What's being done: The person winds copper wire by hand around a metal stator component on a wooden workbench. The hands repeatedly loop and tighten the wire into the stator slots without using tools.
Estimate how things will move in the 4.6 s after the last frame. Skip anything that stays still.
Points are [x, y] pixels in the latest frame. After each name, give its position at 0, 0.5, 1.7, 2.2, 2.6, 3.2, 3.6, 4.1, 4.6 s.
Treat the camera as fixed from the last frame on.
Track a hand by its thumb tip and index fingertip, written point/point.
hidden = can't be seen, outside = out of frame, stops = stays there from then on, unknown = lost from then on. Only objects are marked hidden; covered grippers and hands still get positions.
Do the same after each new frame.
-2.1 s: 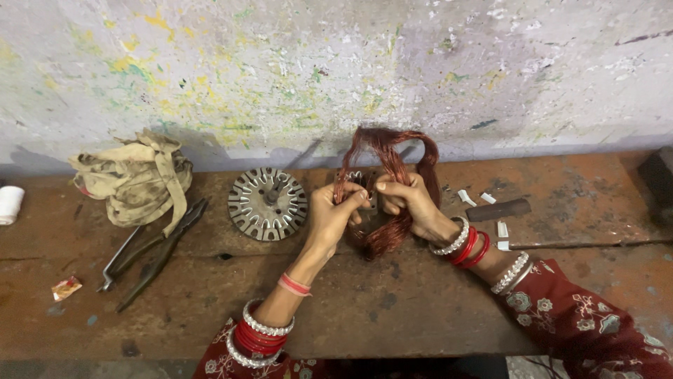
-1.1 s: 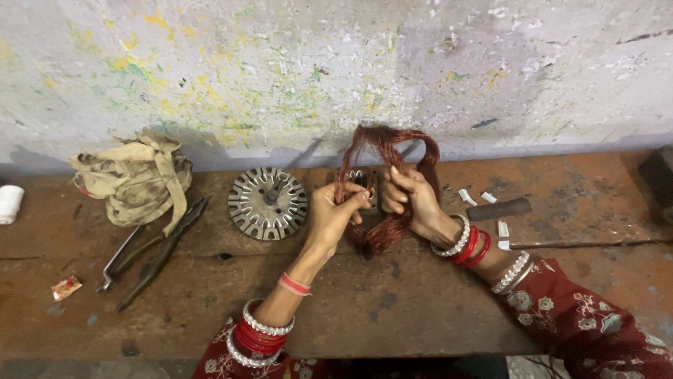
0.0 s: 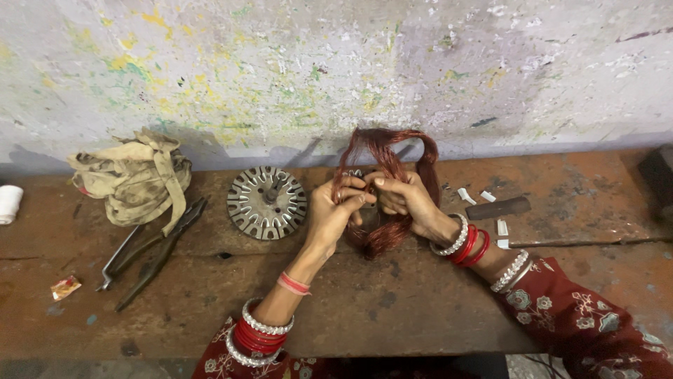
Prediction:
right hand: [380, 180]/[368, 182] [376, 184]/[370, 189] [379, 179]/[380, 191] [379, 183]/[376, 188] [381, 181]/[377, 185] [377, 186]/[375, 191] [381, 176]/[379, 191] [384, 173]/[394, 198] [394, 162]/[386, 180]

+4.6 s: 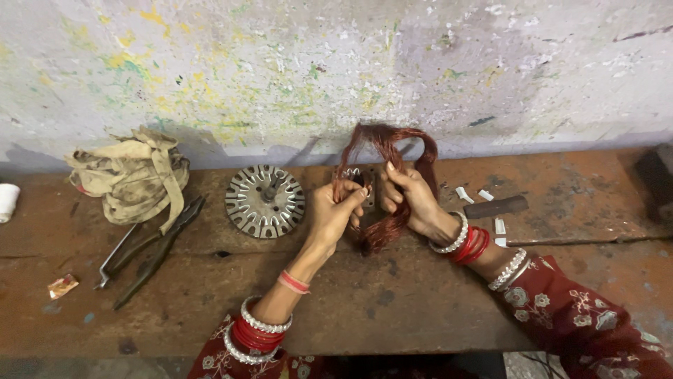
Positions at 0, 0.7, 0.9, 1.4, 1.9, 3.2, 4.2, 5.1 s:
coil of copper wire: [386, 183] [404, 186] stops
left hand: [363, 193]/[363, 194] [379, 186]/[380, 190] [388, 186]/[391, 189] [383, 184]/[385, 185] [385, 187]/[385, 189] [385, 185]/[387, 189] [367, 176]/[380, 187] [376, 182]/[384, 189]
right hand: [390, 162]/[383, 180] [404, 166]/[400, 182] [408, 168]/[400, 184] [398, 174]/[417, 192] [393, 174]/[412, 191] [401, 173]/[396, 183] [413, 169]/[407, 178] [397, 176]/[401, 187]

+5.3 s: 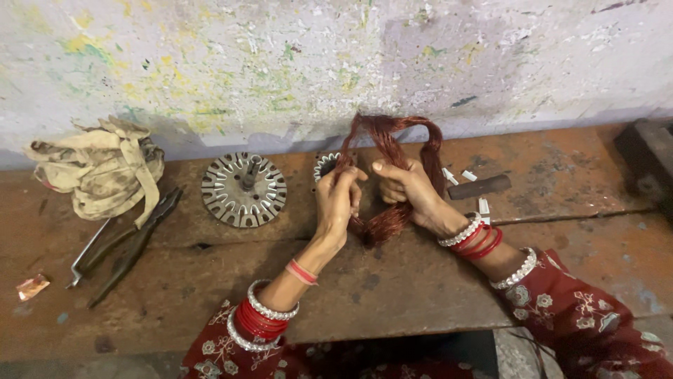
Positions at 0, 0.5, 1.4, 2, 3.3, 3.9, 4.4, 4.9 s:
left hand: [352, 170]/[363, 179] [363, 175]/[368, 183] [374, 178]/[375, 182] [368, 180]/[371, 187] stops

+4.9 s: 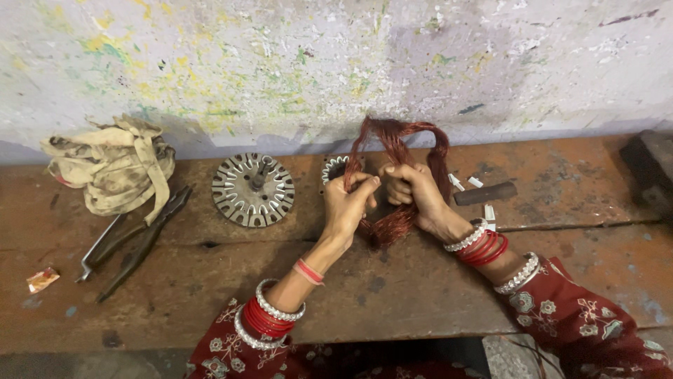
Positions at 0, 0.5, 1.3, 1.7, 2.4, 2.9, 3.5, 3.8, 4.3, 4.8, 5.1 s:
right hand: [391, 169]/[389, 177] [388, 165]/[402, 181] [386, 166]/[393, 180] [387, 165]/[391, 181] [385, 169]/[389, 177] [389, 167]/[384, 175] [385, 170]/[387, 178] [386, 173]/[390, 179] [399, 163]/[388, 176] [391, 163]/[400, 178] [387, 166]/[389, 177]

